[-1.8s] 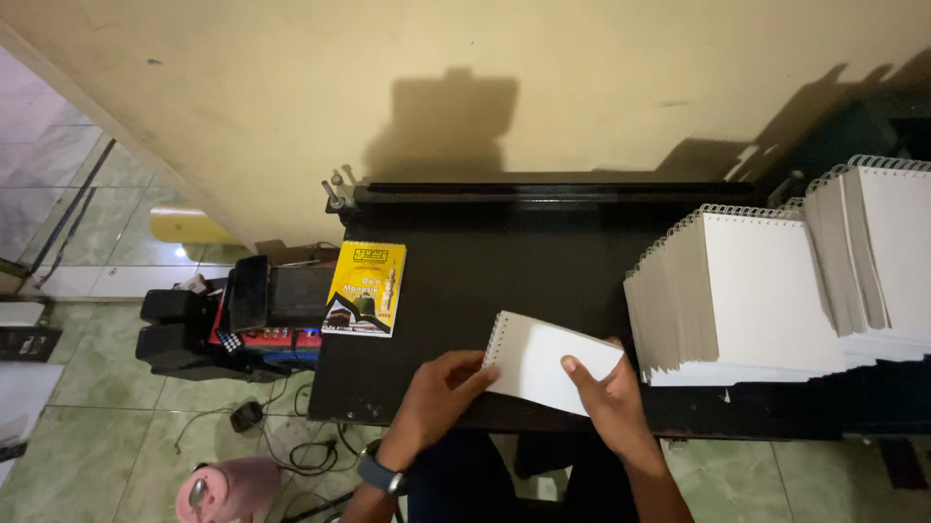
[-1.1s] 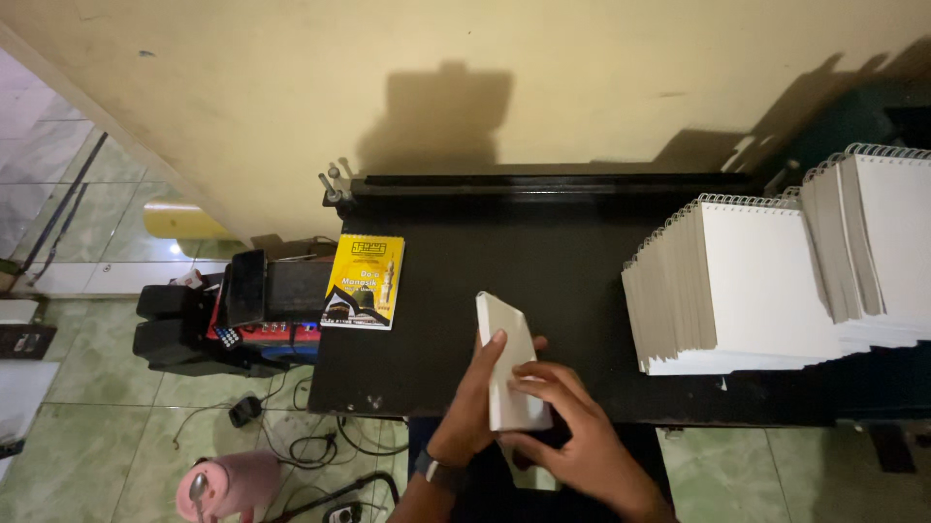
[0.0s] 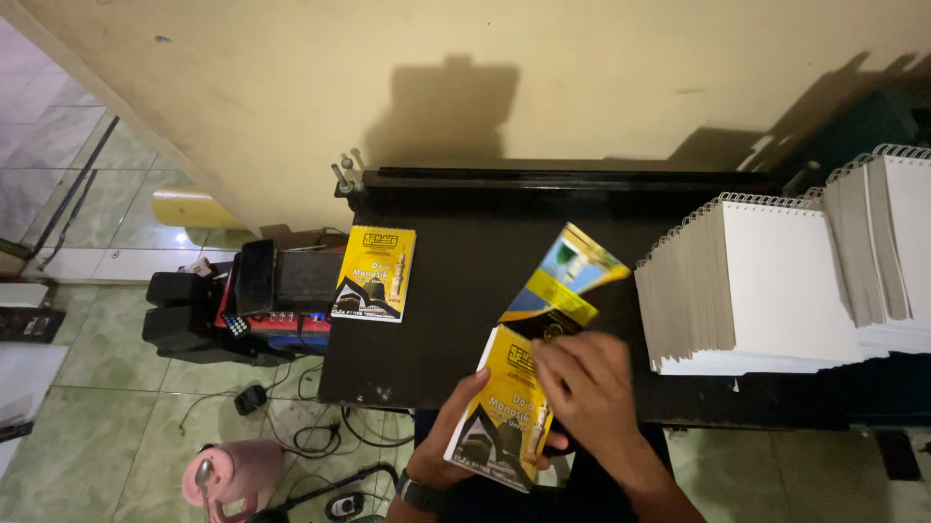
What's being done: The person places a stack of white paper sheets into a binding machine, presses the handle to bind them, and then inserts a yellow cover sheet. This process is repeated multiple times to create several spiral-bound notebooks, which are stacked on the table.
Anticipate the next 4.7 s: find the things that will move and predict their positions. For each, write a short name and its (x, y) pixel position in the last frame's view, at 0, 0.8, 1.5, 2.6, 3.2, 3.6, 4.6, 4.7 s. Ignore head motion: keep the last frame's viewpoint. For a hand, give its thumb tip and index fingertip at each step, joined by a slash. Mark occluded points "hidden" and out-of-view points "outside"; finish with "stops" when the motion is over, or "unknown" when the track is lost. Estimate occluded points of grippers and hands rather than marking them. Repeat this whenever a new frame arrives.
spiral notebook with yellow cover and white pages: (503, 411) (557, 359) (445, 287) (373, 268) stops
spiral notebook with yellow cover and white pages: (786, 278) (786, 278) (786, 278) (786, 278) (776, 295) (652, 365) (525, 383) (526, 380)
left hand: (485, 371)/(542, 372) (541, 402)/(506, 315) (444, 303)/(421, 261) (414, 281)/(350, 233) (451, 288)/(374, 220) (559, 339)/(551, 291) (526, 354)/(529, 332) (526, 354)/(525, 333)
right hand: (542, 356)/(538, 347) (568, 371)/(562, 344) (545, 358)/(552, 329) (535, 365)/(533, 340) (668, 352)/(748, 290) (693, 420)/(693, 378) (548, 330)/(540, 325) (549, 334)/(545, 325)

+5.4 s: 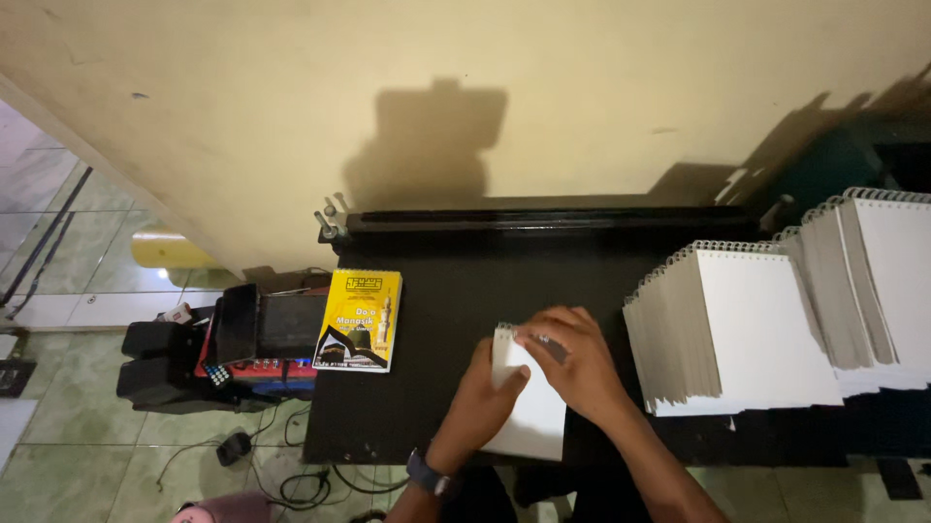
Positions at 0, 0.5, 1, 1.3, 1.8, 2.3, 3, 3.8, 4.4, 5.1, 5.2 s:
spiral notebook with yellow cover and white pages: (527, 392) (520, 295) (519, 276) stops
left hand: (523, 367)/(516, 339) (514, 346)/(505, 312) (509, 319)/(506, 290) (506, 317)/(505, 289) (510, 316)/(509, 287) (504, 311)/(506, 290) (501, 317)/(505, 293) (501, 314)/(503, 291) stops
right hand: (520, 341)/(517, 335) (507, 252)/(507, 244) (507, 269)/(510, 242) (502, 270)/(507, 243) (532, 314)/(526, 296) (539, 317)/(532, 296) (541, 320)/(537, 294) stops

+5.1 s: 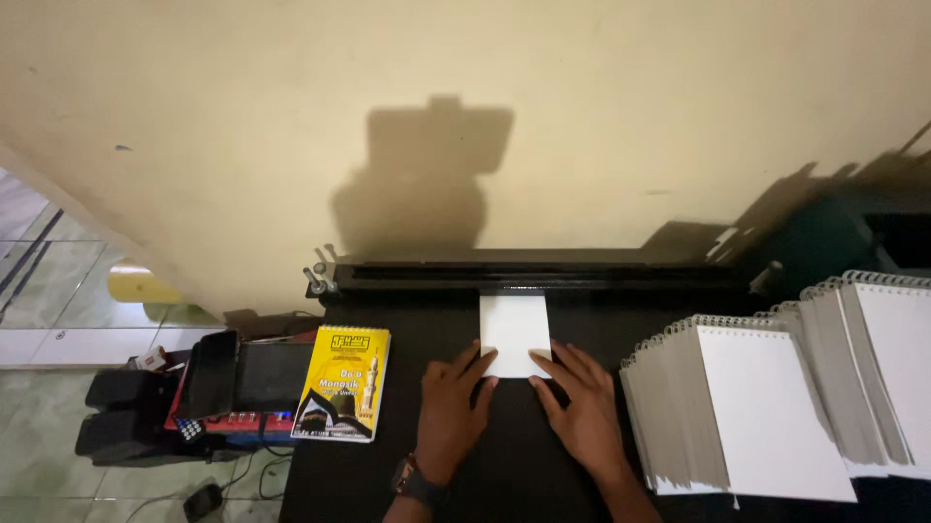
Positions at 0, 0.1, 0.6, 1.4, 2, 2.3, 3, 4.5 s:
spiral notebook with yellow cover and white pages: (515, 334) (515, 335) (521, 382) (530, 456) (551, 437) (547, 441) (544, 450) (539, 447)
left hand: (496, 379)/(496, 352) (495, 381)/(495, 353) (506, 438)/(508, 426) (516, 467)/(515, 444) (504, 423)/(511, 417) (501, 423)/(497, 442) (486, 423)/(492, 428) (492, 452)/(479, 452)
right hand: (536, 385)/(532, 355) (534, 386)/(532, 356) (527, 414)/(558, 378) (566, 447)/(555, 418) (563, 445)/(564, 407) (564, 449)/(565, 413) (559, 458)/(567, 426) (557, 457)/(565, 422)

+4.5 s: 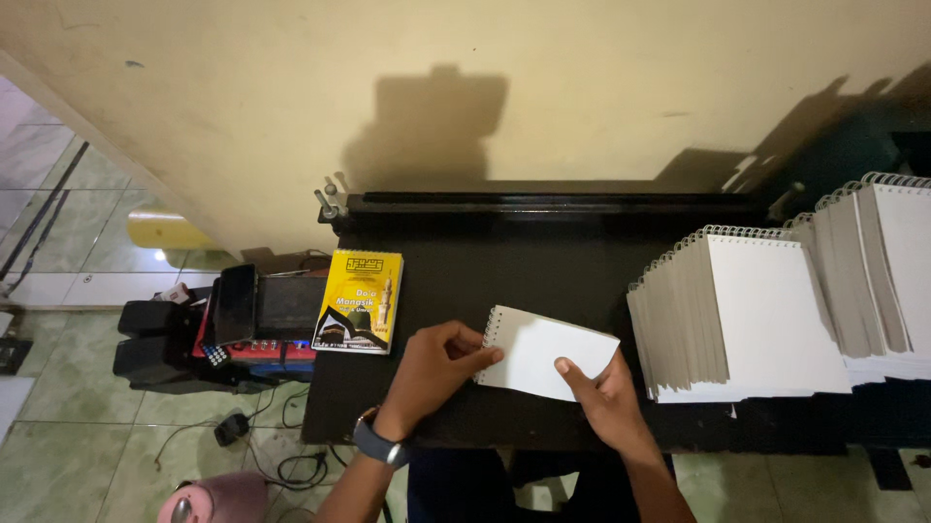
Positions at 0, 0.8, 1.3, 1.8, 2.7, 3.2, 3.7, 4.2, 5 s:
spiral notebook with yellow cover and white pages: (545, 353) (555, 342) (523, 355) (516, 367) (511, 419) (539, 368) (464, 309) (359, 298) (356, 300)
left hand: (500, 355)/(488, 355) (500, 353)/(490, 352) (506, 335)/(540, 332) (496, 340)/(541, 340) (495, 405)/(528, 375) (521, 376)/(516, 358) (457, 330)/(443, 304) (357, 310)/(314, 269) (415, 310)/(347, 261)
right hand: (562, 362)/(571, 335) (574, 355)/(582, 330) (522, 429)/(528, 367) (603, 311)/(615, 292) (547, 386)/(540, 370) (540, 372)/(553, 310) (544, 364)/(549, 334) (538, 366)/(541, 338) (650, 357)/(756, 296)

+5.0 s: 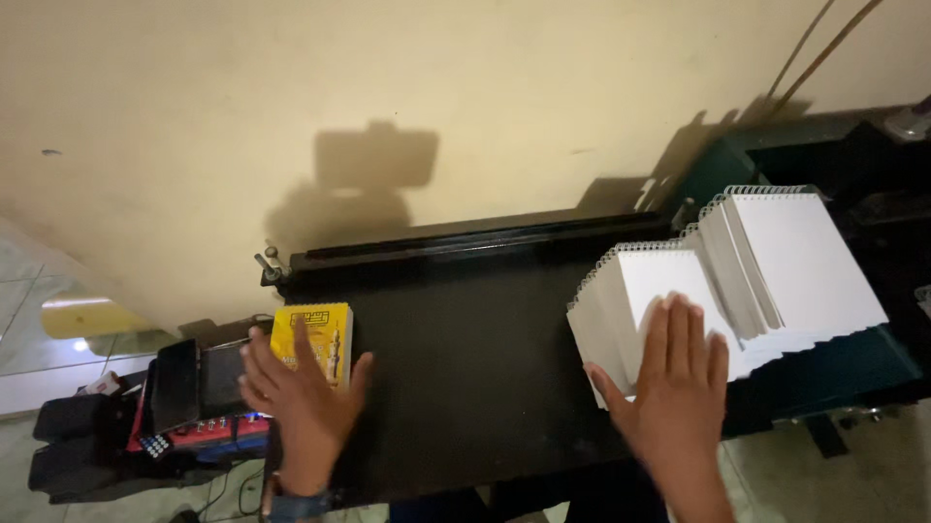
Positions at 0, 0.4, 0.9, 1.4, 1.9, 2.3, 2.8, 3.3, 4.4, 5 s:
spiral notebook with white pages: (676, 315) (575, 388) (516, 447) (509, 454) (500, 454) (497, 453) (496, 447) (488, 373) (475, 296) (473, 294)
left hand: (370, 358)/(296, 319) (498, 400)/(490, 358) (506, 421)/(513, 397) (500, 424)/(506, 411) (488, 424)/(490, 407) (486, 422)/(489, 403) (478, 414)/(480, 393) (482, 394)/(451, 356) (477, 345)/(470, 322) (472, 338)/(467, 311)
right hand: (590, 367)/(664, 300) (605, 429)/(605, 394) (534, 398)/(525, 359) (522, 397)/(509, 382) (517, 403)/(515, 398) (490, 404)/(481, 389) (499, 386)/(493, 384) (494, 327)/(488, 317) (458, 290)/(466, 271) (454, 298)/(464, 265)

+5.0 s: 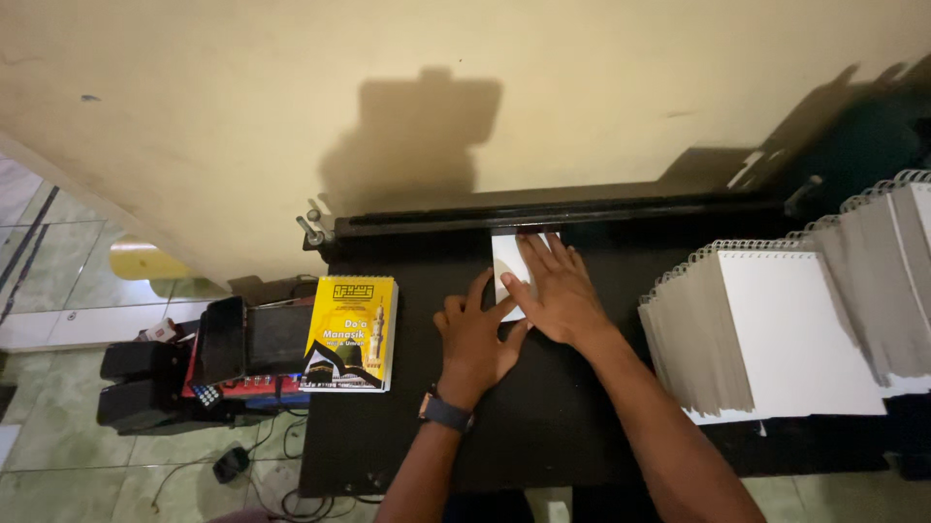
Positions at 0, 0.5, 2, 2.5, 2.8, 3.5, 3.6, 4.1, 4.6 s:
left hand: (524, 326)/(520, 295) (524, 329)/(514, 308) (524, 323)/(524, 282) (528, 324)/(524, 283) (527, 321)/(525, 280) stops
right hand: (507, 280)/(520, 242) (481, 272)/(495, 243) (537, 321)/(536, 277) (545, 323)/(535, 295) (546, 326)/(538, 292) stops

